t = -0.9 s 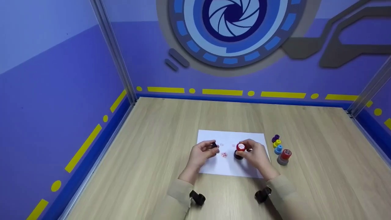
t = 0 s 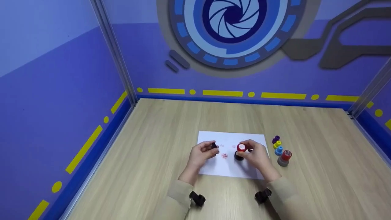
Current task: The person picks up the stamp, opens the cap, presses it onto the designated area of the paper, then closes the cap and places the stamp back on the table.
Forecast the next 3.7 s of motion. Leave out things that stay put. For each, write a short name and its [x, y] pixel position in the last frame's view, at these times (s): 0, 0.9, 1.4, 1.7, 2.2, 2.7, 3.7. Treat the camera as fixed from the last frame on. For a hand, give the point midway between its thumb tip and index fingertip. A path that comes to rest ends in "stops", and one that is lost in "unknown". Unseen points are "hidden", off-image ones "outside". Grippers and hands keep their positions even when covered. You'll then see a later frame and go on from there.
red-handled stamp with black base: [241, 151] [247, 142] [245, 138] [237, 142] [234, 144] stops
black stamp cap: [214, 146] [215, 146] [219, 145] [221, 145] [224, 146] stops
left hand: [218, 148] [219, 148] [223, 147] [226, 148] [227, 149] stops
right hand: [240, 150] [250, 140] [252, 137] [244, 140] [240, 142] stops

